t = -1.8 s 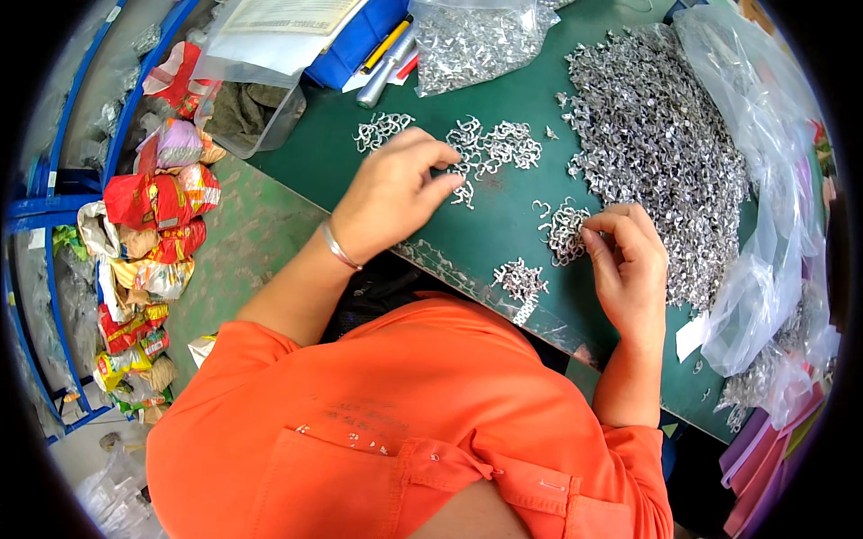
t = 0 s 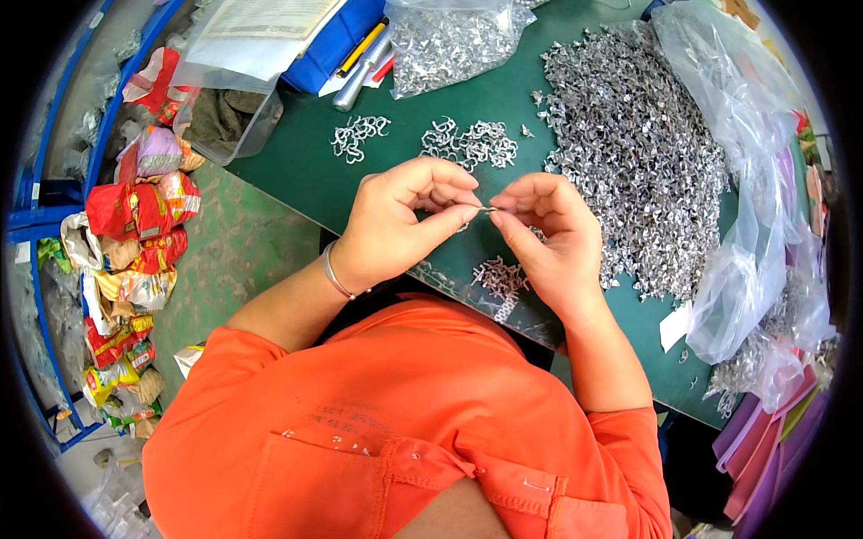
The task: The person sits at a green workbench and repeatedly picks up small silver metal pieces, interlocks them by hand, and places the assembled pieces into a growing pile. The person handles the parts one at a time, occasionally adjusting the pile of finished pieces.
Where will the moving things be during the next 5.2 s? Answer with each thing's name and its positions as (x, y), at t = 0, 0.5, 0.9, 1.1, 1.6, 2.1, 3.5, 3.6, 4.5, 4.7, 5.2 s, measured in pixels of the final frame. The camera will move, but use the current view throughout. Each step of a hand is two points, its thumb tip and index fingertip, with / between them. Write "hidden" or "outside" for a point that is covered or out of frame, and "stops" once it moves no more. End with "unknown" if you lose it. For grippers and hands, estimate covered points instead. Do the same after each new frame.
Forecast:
small silver metal hook: (487, 209) (497, 217) (502, 222) hidden hidden hidden hidden hidden hidden hidden hidden
small silver metal hook: hidden hidden hidden (459, 223) (462, 222) (496, 236) hidden hidden hidden hidden hidden
small silver metal hook: hidden hidden hidden hidden hidden hidden hidden hidden (462, 183) (468, 186) (504, 221)
left hand: (468, 210)/(471, 187) (473, 222)/(481, 213) (480, 223)/(483, 216) (448, 187)/(450, 180) (457, 224)/(456, 213) (482, 238)/(483, 208) (446, 176)/(449, 164) (443, 174)/(444, 164) (457, 185)/(470, 161) (454, 184)/(464, 171) (482, 224)/(485, 213)
right hand: (496, 215)/(507, 192) (506, 223)/(519, 207) (514, 229)/(530, 205) (556, 220)/(560, 210) (552, 218)/(554, 209) (507, 241)/(521, 230) (558, 213)/(558, 208) (566, 208)/(566, 204) (526, 219)/(529, 210) (523, 221)/(526, 212) (512, 230)/(529, 214)

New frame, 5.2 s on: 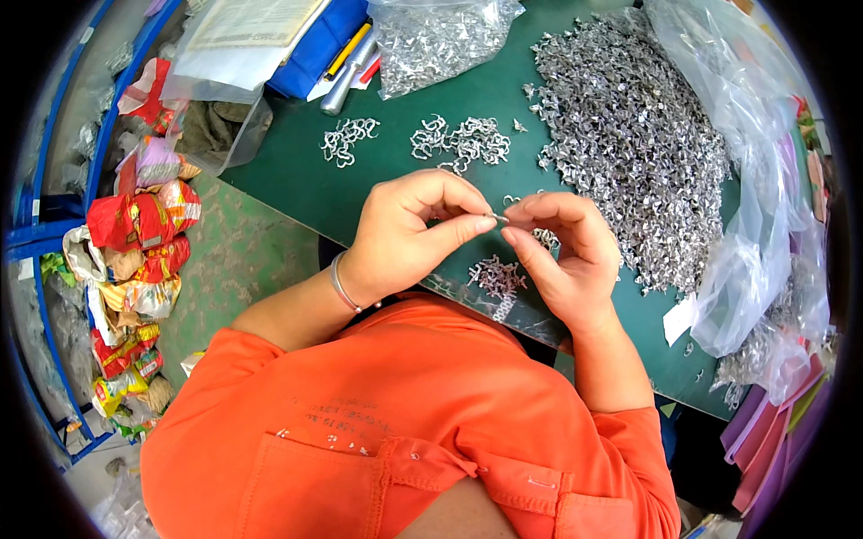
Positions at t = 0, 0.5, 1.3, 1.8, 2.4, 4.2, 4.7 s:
small silver metal hook: hidden hidden hidden (461, 208) (494, 229) hidden hidden
small silver metal hook: hidden hidden hidden hidden hidden (462, 188) (497, 214)
left hand: (475, 222)/(478, 211) (488, 232)/(493, 216) (433, 177)/(439, 168) (451, 208)/(454, 200) (480, 231)/(485, 206) (459, 195)/(456, 185) (463, 205)/(468, 191)
right hand: (506, 228)/(522, 211) (513, 233)/(532, 223) (564, 219)/(569, 213) (519, 227)/(529, 218) (506, 235)/(520, 227) (522, 225)/(525, 222) (511, 222)/(519, 216)

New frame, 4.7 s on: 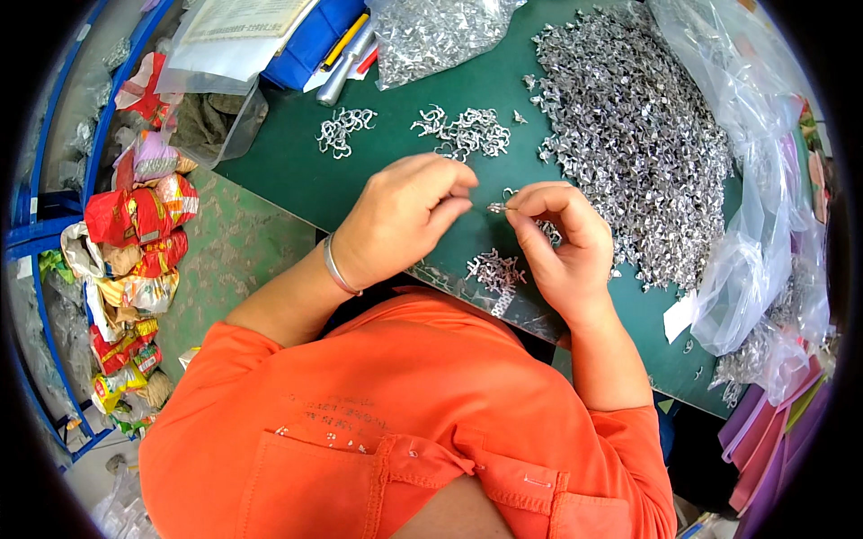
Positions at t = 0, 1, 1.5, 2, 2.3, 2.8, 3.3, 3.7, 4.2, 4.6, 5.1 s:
small silver metal hook: (510, 193) (510, 193) (514, 195) (520, 209) hidden hidden hidden hidden hidden hidden hidden
small silver metal hook: hidden hidden hidden hidden hidden hidden hidden (461, 176) (462, 179) (513, 213) (515, 220)
left hand: (463, 198)/(467, 184) (481, 213)/(488, 200) (495, 192)/(500, 185) (504, 210)/(508, 201) (492, 235)/(500, 230) (456, 206)/(460, 199) (452, 180)/(449, 163) (451, 174)/(468, 162) (453, 183)/(456, 173) (498, 213)/(495, 200) (495, 229)/(496, 219)
right hand: (512, 216)/(520, 210) (523, 222)/(537, 207) (568, 209)/(565, 202) (524, 214)/(536, 197) (558, 200)/(568, 190) (515, 205)/(508, 199) (567, 208)/(570, 202) (549, 211)/(550, 205) (541, 213)/(542, 205) (509, 223)/(527, 216) (518, 225)/(539, 217)

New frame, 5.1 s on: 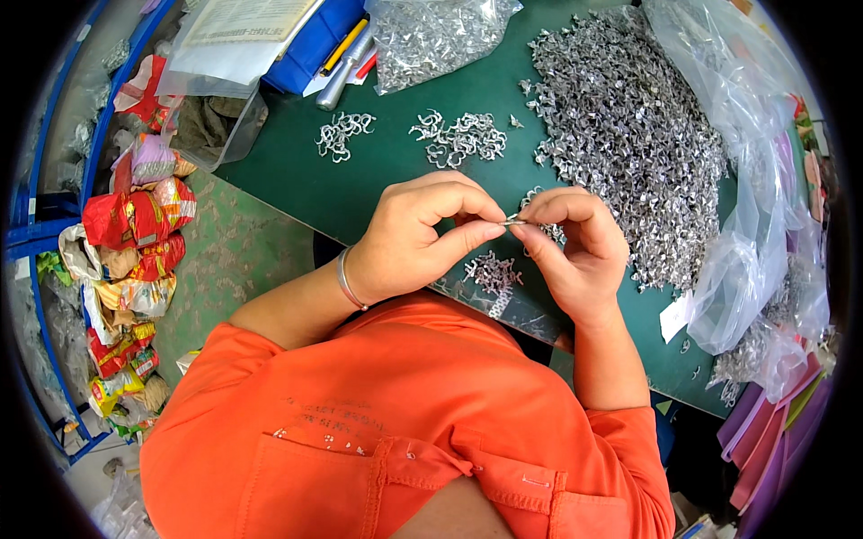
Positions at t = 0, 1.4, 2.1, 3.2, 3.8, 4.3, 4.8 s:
small silver metal hook: hidden (451, 168) (457, 183) (515, 220) hidden hidden hidden
left hand: (491, 231)/(492, 221) (444, 170)/(440, 161) (443, 180)/(452, 175) (494, 224)/(501, 213) (467, 180)/(475, 167) (453, 186)/(454, 172) (457, 185)/(455, 173)
right hand: (514, 227)/(535, 218) (544, 210)/(546, 203) (528, 216)/(532, 207) (527, 223)/(534, 214) (567, 203)/(573, 199) (570, 196)/(575, 191) (551, 202)/(555, 198)

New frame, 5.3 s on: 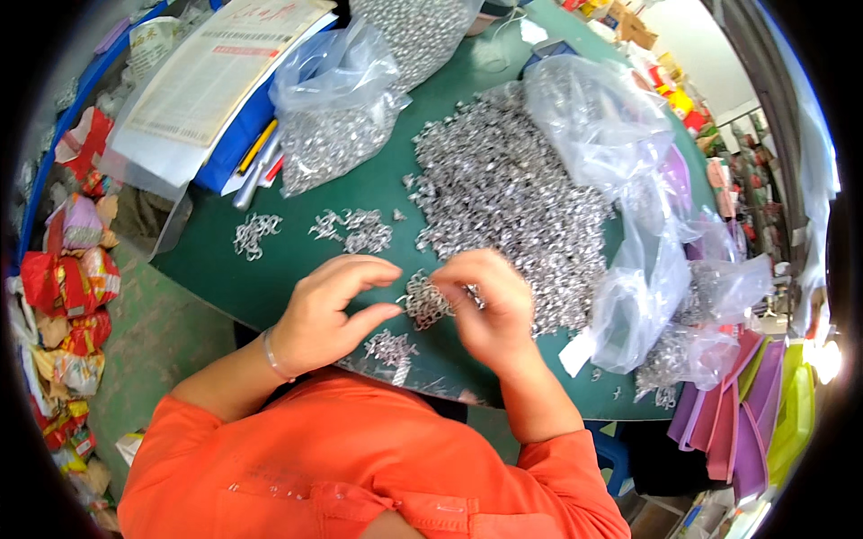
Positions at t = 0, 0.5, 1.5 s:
left hand: (387, 305)/(390, 277) (344, 278)/(344, 264) (341, 254)/(343, 236)
right hand: (451, 278)/(451, 270) (696, 78)/(693, 76) (397, 249)/(389, 235)

